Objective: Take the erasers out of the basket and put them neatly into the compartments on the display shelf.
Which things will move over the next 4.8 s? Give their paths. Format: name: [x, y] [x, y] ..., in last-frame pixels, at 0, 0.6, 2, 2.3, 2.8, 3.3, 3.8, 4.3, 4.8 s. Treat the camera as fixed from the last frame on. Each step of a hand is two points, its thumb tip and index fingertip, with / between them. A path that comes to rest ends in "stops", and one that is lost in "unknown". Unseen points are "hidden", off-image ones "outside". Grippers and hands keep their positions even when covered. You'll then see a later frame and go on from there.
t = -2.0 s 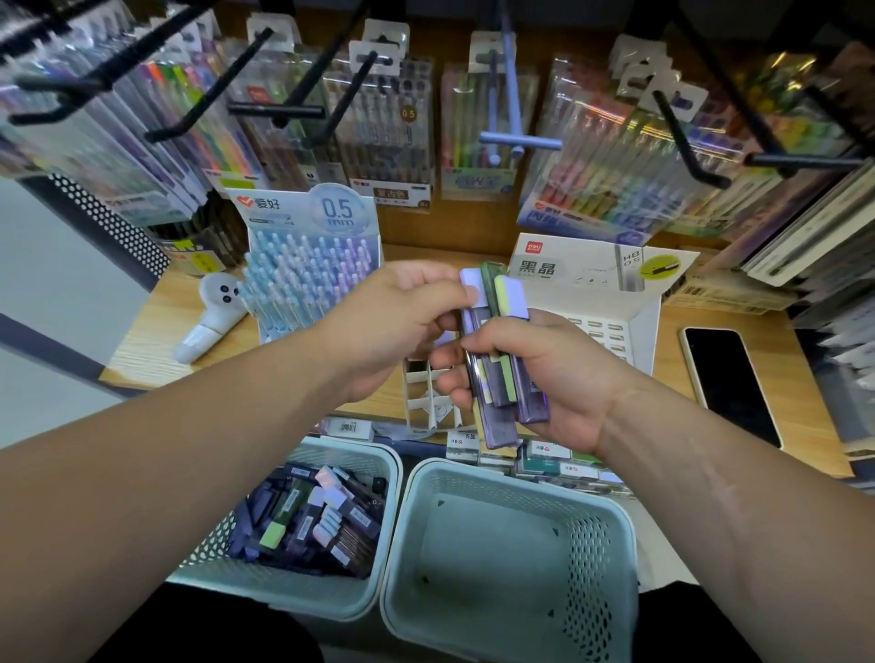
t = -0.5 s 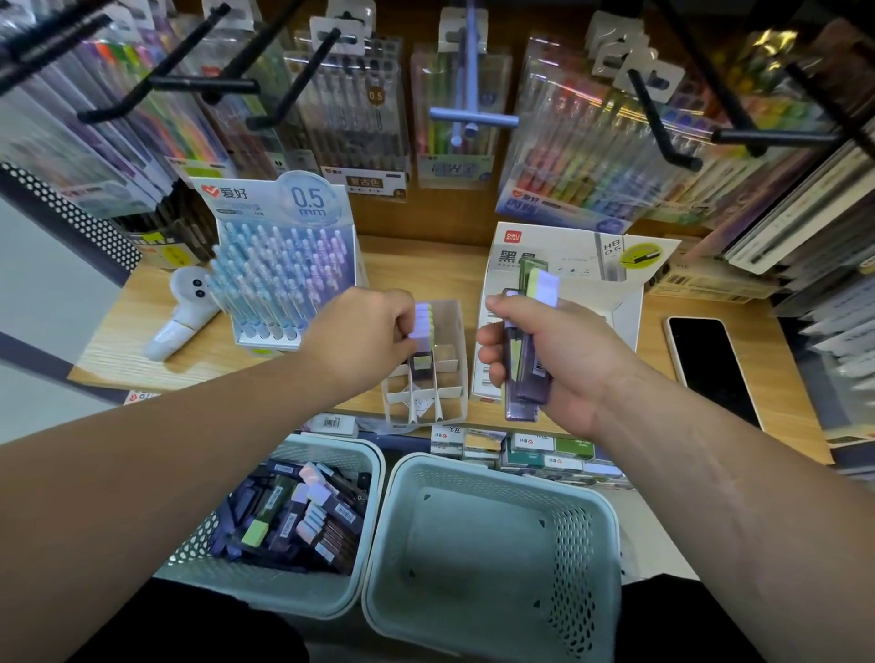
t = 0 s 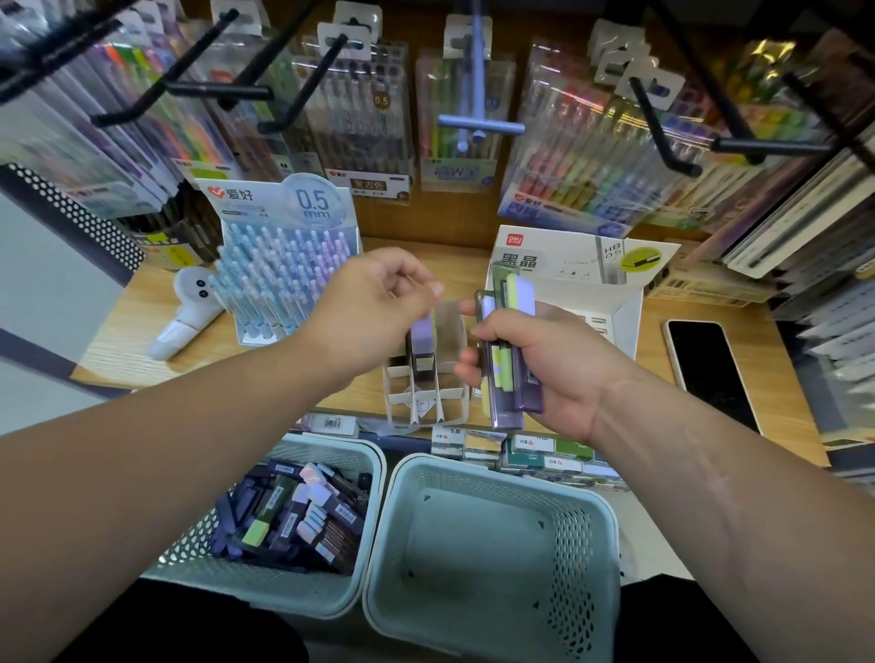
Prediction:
green-capped slim case: [502, 358] [450, 318] [396, 336] [397, 336] [396, 343] [394, 354] hidden hidden hidden
purple-capped slim case: hidden hidden hidden hidden [473, 370] [461, 333] [422, 342] [425, 347] [423, 356]
green-capped slim case: [500, 290] [525, 297] [517, 293] [505, 309] [475, 342] [487, 310] [517, 302] [488, 309] [458, 322]
small stack of purple-capped cases: [525, 342] [538, 339] [529, 339] [523, 343] [503, 356] [515, 337] [544, 338] [533, 341] [530, 338]
left hand: [436, 290]/[434, 290] [407, 280]/[414, 282] [393, 327]/[389, 324] [399, 332]/[386, 317] [469, 320]/[456, 327] [436, 287]/[448, 293] [420, 323]/[420, 324] [424, 341]/[424, 321] [437, 323]/[442, 312]
right hand: [467, 333]/[453, 314] [486, 321]/[484, 310] [474, 318]/[476, 321] [471, 329]/[461, 320] [445, 357]/[423, 351] [450, 313]/[439, 326] [487, 299]/[484, 319] [480, 316]/[468, 315] [459, 286]/[466, 312]

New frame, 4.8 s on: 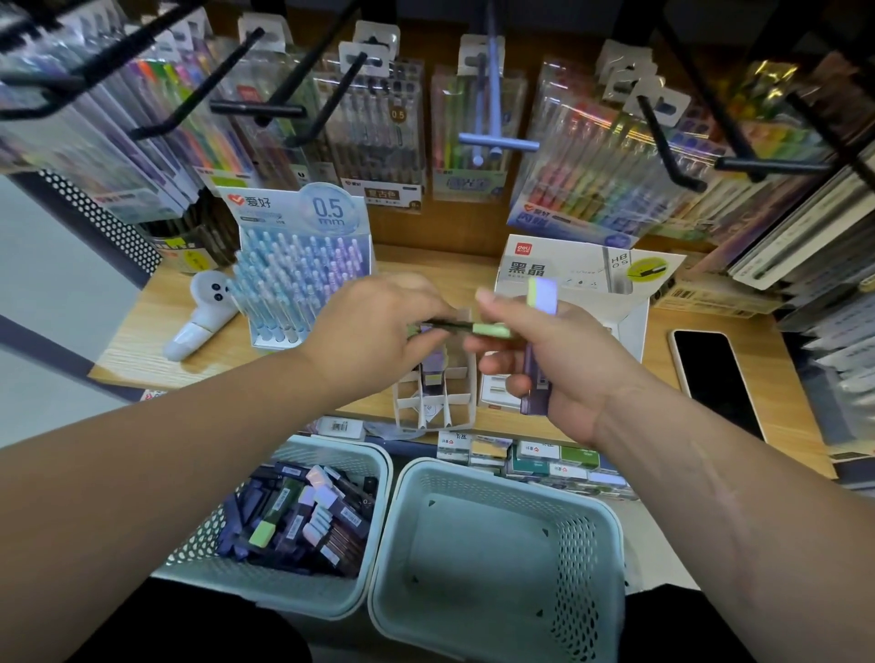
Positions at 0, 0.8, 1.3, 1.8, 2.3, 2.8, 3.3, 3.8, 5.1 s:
green-capped slim case: [468, 328] [399, 336] [406, 342] stops
small stack of purple-capped cases: [539, 344] [533, 345] [538, 348] [500, 347] [476, 350] [491, 355] [501, 386] [448, 355] [452, 360]
left hand: [447, 328]/[452, 317] [397, 326]/[392, 305] [401, 340]/[393, 332] [415, 347]/[403, 320] [443, 407]/[433, 322] [425, 355]/[417, 307] [396, 352]/[409, 302] [393, 347]/[409, 294] [320, 369]/[322, 374]
right hand: [470, 293]/[477, 318] [473, 309]/[475, 319] [486, 315]/[483, 326] [495, 304]/[507, 323] [483, 316]/[478, 308] [492, 347]/[485, 339] [490, 385]/[490, 369] [446, 353]/[444, 345] [422, 380]/[445, 342]

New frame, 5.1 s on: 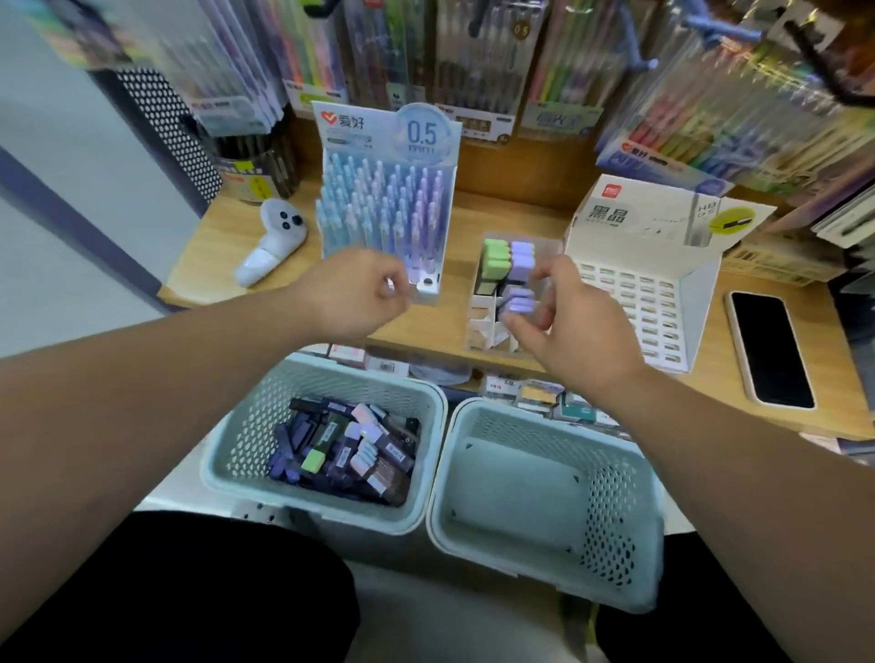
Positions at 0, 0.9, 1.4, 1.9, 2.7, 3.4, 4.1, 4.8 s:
pink-capped clear cases: hidden hidden hidden hidden [215, 417] [186, 426] [192, 426] [199, 428]
bunch of pink and purple cases: [379, 451] [379, 451] [379, 451] [379, 451] [363, 431] [369, 437] [369, 425] [359, 433]
left hand: [407, 295]/[408, 301] [351, 467]/[362, 438] [363, 468]/[380, 455] [351, 483]/[355, 464] [212, 435]/[249, 417] [194, 434]/[219, 424] [196, 436]/[224, 424] [202, 436]/[233, 421]
right hand: [507, 312]/[532, 277] [446, 426]/[456, 407] [444, 425]/[454, 404] [444, 421]/[456, 404] [362, 452]/[394, 418] [362, 461]/[378, 449] [364, 447]/[371, 441] [320, 446]/[344, 442]

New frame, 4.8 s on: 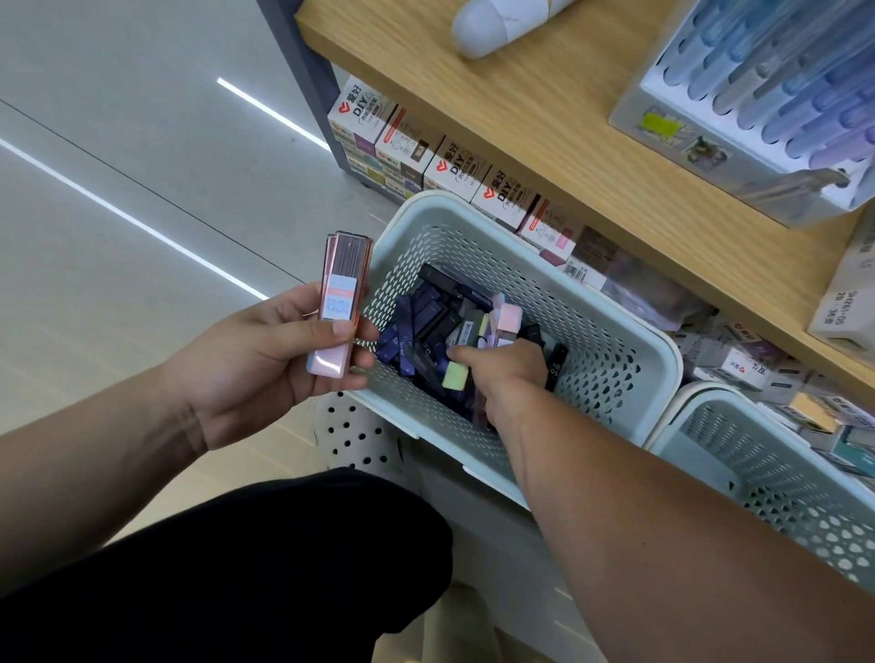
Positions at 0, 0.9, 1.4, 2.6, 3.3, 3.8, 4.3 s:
pink-capped clear cases: [339, 305] [518, 255] hidden hidden hidden outside outside
green-capped slim case: [463, 353] outside hidden hidden hidden hidden hidden
bunch of pink and purple cases: [500, 344] [747, 398] hidden outside hidden hidden hidden
left hand: [357, 337]/[377, 300] [508, 383]/[527, 324] unknown
right hand: [448, 344]/[476, 347] [636, 401]/[634, 373] unknown

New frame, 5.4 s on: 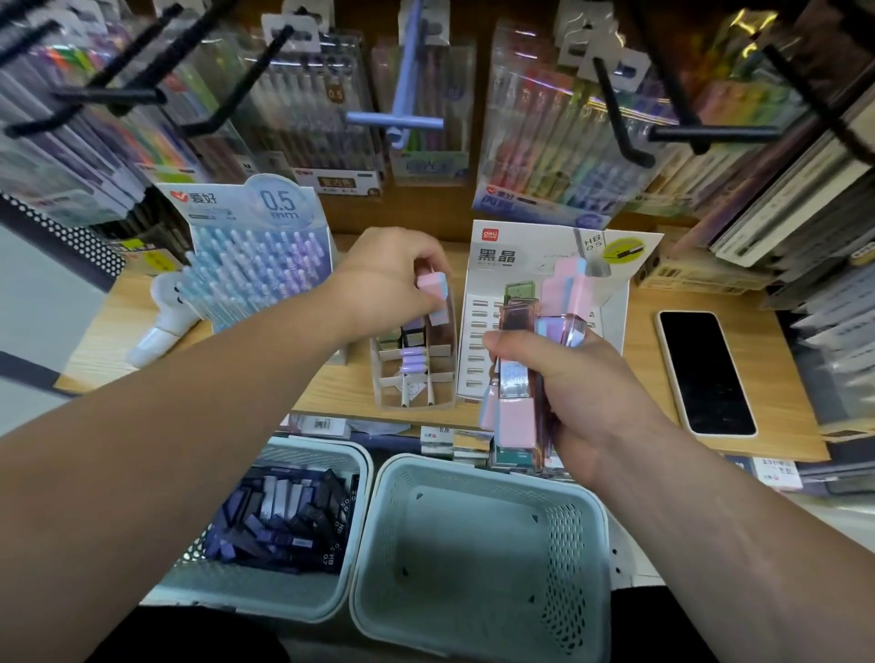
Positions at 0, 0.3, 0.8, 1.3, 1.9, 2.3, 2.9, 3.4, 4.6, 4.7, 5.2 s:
pink-capped clear cases: [514, 383] [507, 386] [509, 386] [486, 354] [414, 332] [417, 315] [429, 309] [428, 296] [438, 309] [436, 311] [427, 323]
green-capped slim case: [520, 297] [511, 297] [512, 297] [506, 284] [456, 349] [459, 344] [520, 331] [503, 330] [503, 328] [503, 326] [442, 349]
bunch of pink and purple cases: [559, 335] [552, 336] [553, 336] [540, 331] [502, 336] [508, 334] [564, 338] [550, 334] [549, 334] [549, 334] [492, 358]
left hand: [440, 304]/[449, 280] [441, 304]/[436, 288] [449, 305]/[444, 276] [502, 384]/[471, 368] [414, 375]/[426, 376] [382, 336]/[408, 335] [414, 309]/[412, 286] [425, 289]/[422, 271] [446, 316]/[434, 293] [455, 310]/[443, 322] [451, 425]/[445, 355]
right hand: [479, 344]/[489, 329] [471, 346]/[482, 331] [474, 346]/[485, 329] [455, 326]/[465, 312] [432, 324]/[428, 313] [439, 331]/[444, 308] [499, 342]/[507, 313] [483, 345]/[490, 319] [481, 342]/[486, 314] [481, 342]/[484, 314] [429, 366]/[428, 339]

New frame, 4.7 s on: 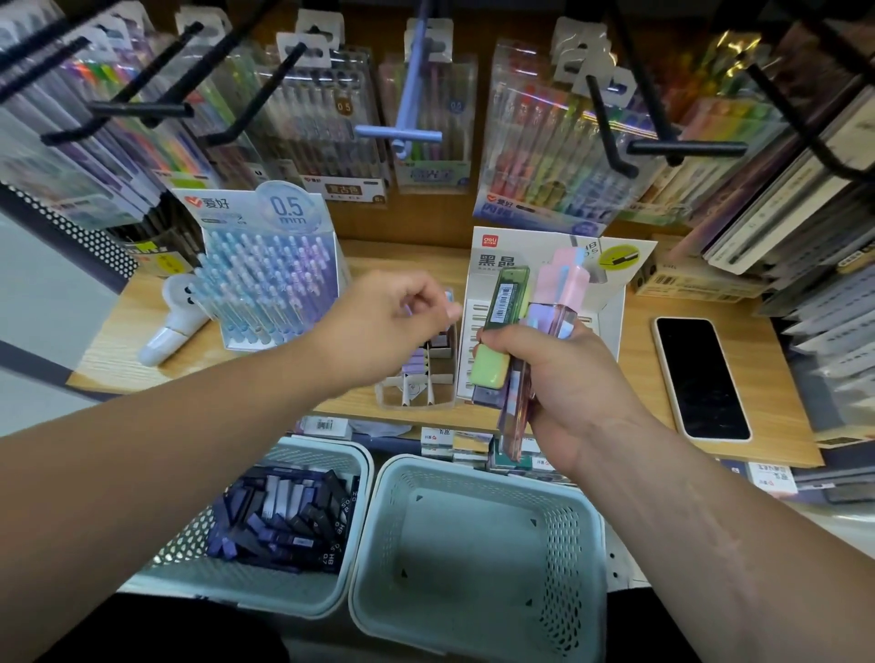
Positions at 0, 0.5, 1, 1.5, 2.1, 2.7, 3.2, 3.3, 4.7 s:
pink-capped clear cases: [436, 314] [422, 326] stops
green-capped slim case: [500, 328] [438, 351] [405, 291] [341, 341] [380, 330] [381, 330] [386, 334] stops
bunch of pink and purple cases: [544, 336] [489, 358] [479, 350] [502, 359] [507, 352] [506, 354] [498, 356] [497, 356] [483, 366]
left hand: [454, 312]/[443, 323] [449, 421]/[443, 353] [363, 310]/[379, 308] [329, 316]/[323, 327] [380, 311]/[367, 303] [379, 311]/[375, 307] [388, 330]/[373, 312] [386, 332]/[374, 310] [377, 325]/[369, 327]
right hand: [479, 342]/[482, 316] [429, 365]/[428, 339] [437, 304]/[428, 302] [463, 331]/[479, 326] [469, 326]/[480, 315] [465, 336]/[477, 324] [457, 340]/[463, 330] [454, 340]/[458, 330] [443, 345]/[443, 339]

